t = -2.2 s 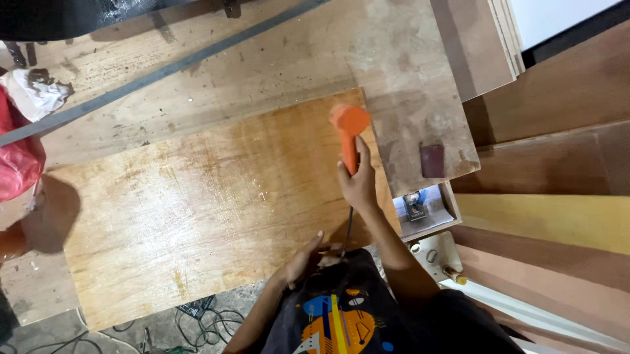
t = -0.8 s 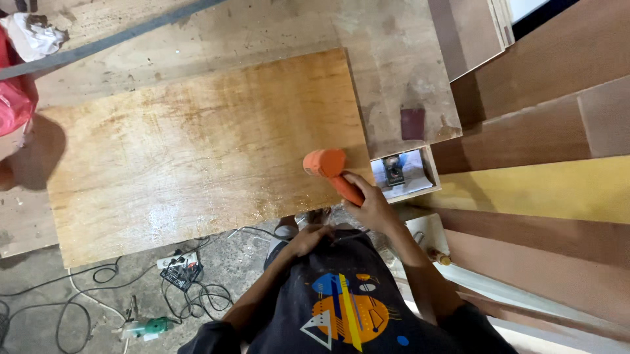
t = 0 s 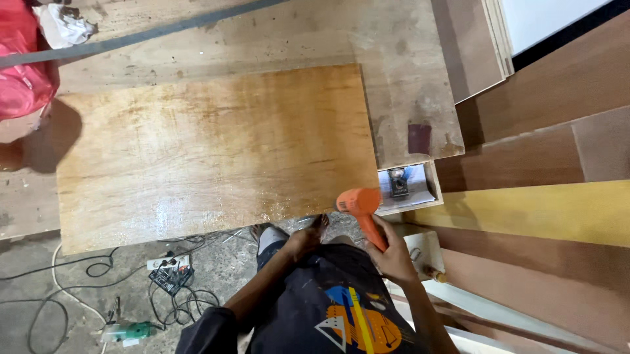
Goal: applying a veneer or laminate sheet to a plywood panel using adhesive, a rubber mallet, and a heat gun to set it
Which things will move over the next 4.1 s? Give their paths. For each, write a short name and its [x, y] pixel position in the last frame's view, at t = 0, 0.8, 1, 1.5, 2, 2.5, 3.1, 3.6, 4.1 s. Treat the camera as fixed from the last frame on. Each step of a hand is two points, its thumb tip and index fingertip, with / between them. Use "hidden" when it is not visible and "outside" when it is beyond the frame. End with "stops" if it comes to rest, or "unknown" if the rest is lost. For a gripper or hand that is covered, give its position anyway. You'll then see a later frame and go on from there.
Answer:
orange corded heat gun: [361, 207] [263, 157] [233, 150] [218, 139] [233, 181] [241, 202] [211, 200] [193, 200] [158, 201]
left hand: [312, 227]/[321, 220] [223, 219]/[242, 234] [211, 223]/[229, 233] [209, 216]/[230, 230] [208, 216]/[234, 229] [204, 219]/[234, 221] [216, 227]/[219, 232] [194, 241]/[198, 237] [163, 245]/[170, 246]
right hand: [366, 240]/[374, 210] [261, 192]/[275, 164] [235, 185]/[246, 156] [234, 174]/[235, 145] [248, 215]/[245, 183] [253, 237]/[256, 208] [226, 236]/[230, 206] [217, 228]/[214, 203] [179, 233]/[175, 205]

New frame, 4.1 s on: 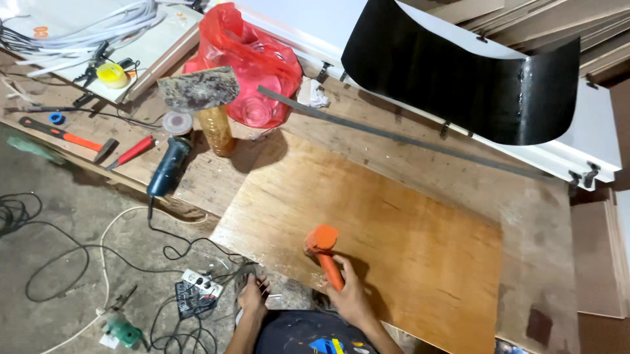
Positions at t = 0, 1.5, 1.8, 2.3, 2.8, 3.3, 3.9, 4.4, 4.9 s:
orange corded heat gun: [323, 246] [265, 215] [261, 214] [264, 202] [282, 182] [285, 162] [295, 173] [261, 193] [272, 210]
left hand: [252, 273]/[257, 278] [221, 235]/[222, 240] [219, 229]/[220, 231] [217, 230]/[222, 231] [221, 225]/[224, 224] [225, 223]/[228, 224] [226, 222]/[229, 221] [220, 219]/[226, 220] [208, 223]/[218, 231]
right hand: [324, 283]/[332, 258] [263, 254]/[273, 230] [261, 250]/[273, 226] [256, 234]/[272, 217] [264, 216]/[285, 193] [269, 192]/[292, 173] [277, 204]/[297, 184] [258, 231]/[269, 203] [260, 250]/[276, 223]

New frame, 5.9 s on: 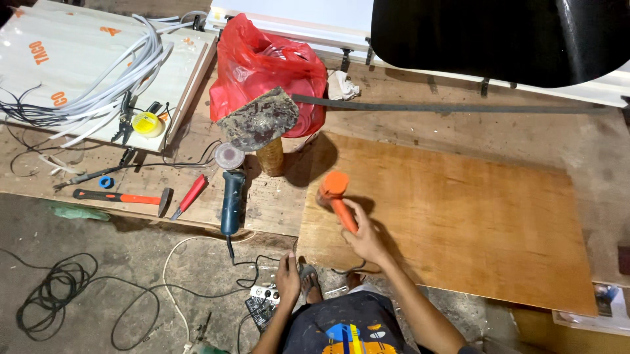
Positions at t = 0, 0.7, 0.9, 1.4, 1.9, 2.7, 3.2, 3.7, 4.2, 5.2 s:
orange corded heat gun: [334, 191] [345, 202] [340, 210] [351, 205] [352, 208] [360, 180] [362, 188] [362, 169] [365, 210] [520, 301]
left hand: [290, 254]/[293, 253] [290, 252]/[293, 252] [289, 252]/[293, 252] [290, 251]/[294, 254] [290, 250]/[295, 254] [301, 251]/[300, 247] [302, 247]/[300, 244] [297, 244]/[297, 245] [309, 251]/[294, 242] [411, 301]/[403, 304]
right hand: [344, 227]/[346, 200] [345, 243]/[349, 215] [350, 249]/[351, 220] [352, 248]/[357, 220] [356, 251]/[360, 223] [356, 220]/[367, 191] [361, 222]/[363, 204] [359, 199]/[365, 189] [364, 246]/[376, 220] [505, 322]/[525, 306]

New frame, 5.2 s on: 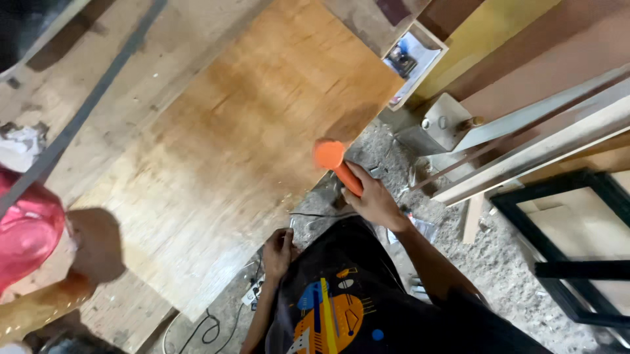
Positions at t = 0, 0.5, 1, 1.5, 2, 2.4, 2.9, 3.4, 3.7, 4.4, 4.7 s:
orange corded heat gun: [333, 158] [394, 104] [412, 73] [395, 60] [421, 85] [413, 105] [397, 111] [388, 110] [373, 120] [371, 129] [394, 55]
left hand: [293, 227]/[296, 230] [330, 174]/[331, 180] [330, 168]/[330, 175] [330, 170]/[329, 175] [330, 169]/[328, 176] [321, 168]/[326, 180] [315, 167]/[330, 174] [314, 173]/[332, 174] [308, 178]/[331, 177] [309, 185]/[331, 175] [373, 157]/[372, 168]
right hand: [338, 188]/[340, 156] [399, 134]/[402, 107] [409, 111]/[418, 86] [400, 97]/[403, 71] [426, 116]/[427, 91] [427, 135]/[425, 110] [413, 140]/[407, 113] [403, 144]/[400, 119] [398, 148]/[389, 125] [400, 152]/[388, 128] [392, 96]/[399, 76]

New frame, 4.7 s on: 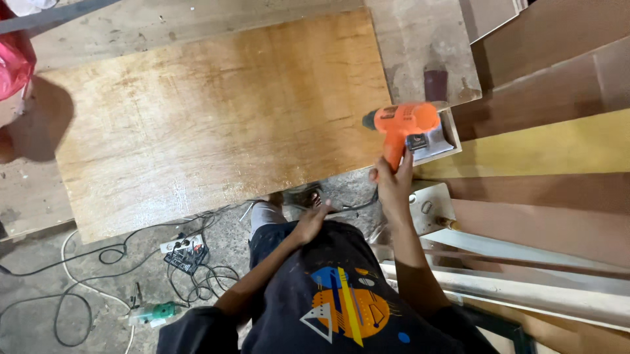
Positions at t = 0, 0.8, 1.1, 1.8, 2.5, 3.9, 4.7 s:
orange corded heat gun: [402, 124] [348, 32] [381, 27] [405, 5] [413, 48] [203, 75] [70, 98]
left hand: [333, 198]/[331, 206] [353, 185]/[359, 185] [346, 168]/[351, 169] [348, 173]/[356, 173] [352, 198]/[359, 194] [254, 208]/[262, 203] [186, 196]/[209, 190]
right hand: [377, 158]/[397, 144] [348, 73]/[364, 46] [363, 68]/[388, 45] [373, 46]/[388, 37] [414, 68]/[395, 78] [205, 106]/[215, 107] [88, 128]/[104, 122]

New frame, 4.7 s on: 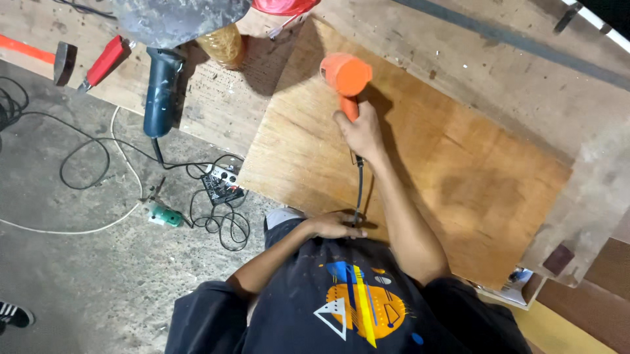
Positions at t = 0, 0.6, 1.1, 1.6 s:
orange corded heat gun: [345, 80] [342, 176] [383, 235] [412, 264]
left hand: [374, 235]/[368, 222] [364, 249]/[357, 238] [297, 199]/[315, 200] [325, 208]/[335, 211]
right hand: [339, 116]/[346, 114] [342, 202]/[354, 201] [371, 264]/[376, 259] [397, 288]/[401, 281]

